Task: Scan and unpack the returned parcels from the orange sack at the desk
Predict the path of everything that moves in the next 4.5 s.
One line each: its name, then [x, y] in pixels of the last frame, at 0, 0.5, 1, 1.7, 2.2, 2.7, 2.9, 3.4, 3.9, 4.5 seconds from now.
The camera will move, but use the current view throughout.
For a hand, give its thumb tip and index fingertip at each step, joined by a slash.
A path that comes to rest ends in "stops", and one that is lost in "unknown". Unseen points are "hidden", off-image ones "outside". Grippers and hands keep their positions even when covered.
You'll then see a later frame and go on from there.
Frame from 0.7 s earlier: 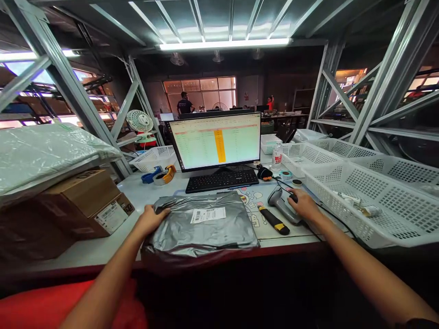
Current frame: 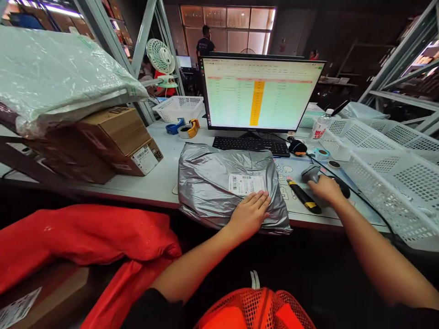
grey plastic mailer parcel: [230, 186] [230, 188] [231, 191] [231, 189] [230, 199] [192, 139] [223, 155] [207, 163] [215, 191] [215, 195]
grey handheld barcode scanner: [316, 178] [277, 171] [299, 168] [301, 171] stops
yellow and black utility knife: [304, 196] [304, 196] [304, 196] [304, 196] [304, 196] [299, 186] [334, 161] [271, 197] [286, 194] hidden
left hand: [269, 213]/[269, 200] [268, 214]/[270, 199] [268, 215]/[271, 199] [267, 214]/[270, 198] [246, 237]/[255, 203] [157, 142]/[155, 160] [181, 152]/[184, 164] [167, 165]/[173, 173] [207, 234]/[210, 239] [230, 205]/[232, 194]
right hand: [310, 182]/[316, 182] [285, 189]/[284, 186] [295, 174]/[301, 173] [268, 158]/[270, 157] [273, 166]/[275, 163] [305, 194]/[300, 184] [339, 166]/[331, 141] [276, 203]/[265, 190] [285, 184]/[282, 178] [226, 179]/[223, 169]

